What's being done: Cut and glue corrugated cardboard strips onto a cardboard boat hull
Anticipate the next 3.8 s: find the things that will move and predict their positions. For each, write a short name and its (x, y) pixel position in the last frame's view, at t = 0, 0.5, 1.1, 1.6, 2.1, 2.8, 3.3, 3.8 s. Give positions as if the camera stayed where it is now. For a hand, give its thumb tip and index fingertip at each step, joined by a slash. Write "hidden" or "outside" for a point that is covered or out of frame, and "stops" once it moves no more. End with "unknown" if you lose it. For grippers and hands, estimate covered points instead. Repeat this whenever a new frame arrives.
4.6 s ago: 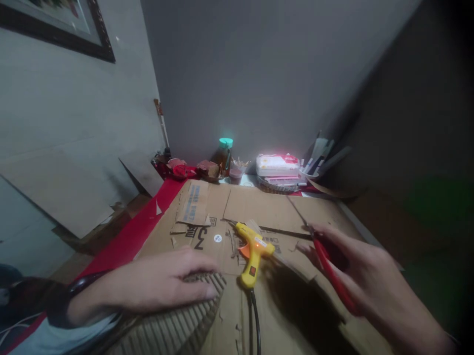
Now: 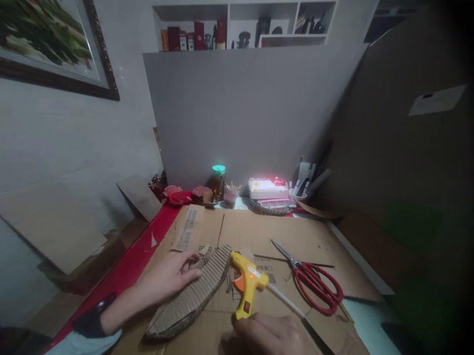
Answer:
corrugated cardboard boat hull: (193, 294) (206, 280) (242, 260) (251, 231) (249, 227) stops
rectangular printed cardboard piece: (189, 229) (189, 229) (189, 229) (187, 227) (188, 226) (188, 256) (217, 270) (232, 284)
left hand: (201, 269)/(201, 262) (205, 261)/(199, 249) (220, 255)/(209, 239) (187, 235)/(187, 224) (187, 249)/(191, 237) (154, 253)/(173, 240) (188, 281)/(198, 261) (199, 316)/(214, 285)

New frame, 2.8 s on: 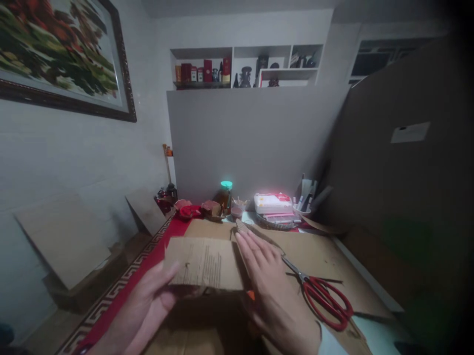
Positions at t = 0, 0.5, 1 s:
rectangular printed cardboard piece: (207, 263) (232, 278) (247, 292)
left hand: (180, 259)/(193, 249) (207, 287)/(214, 270) (219, 318)/(229, 292)
right hand: (250, 287)/(237, 237) (263, 283)/(255, 248) (271, 273)/(260, 253)

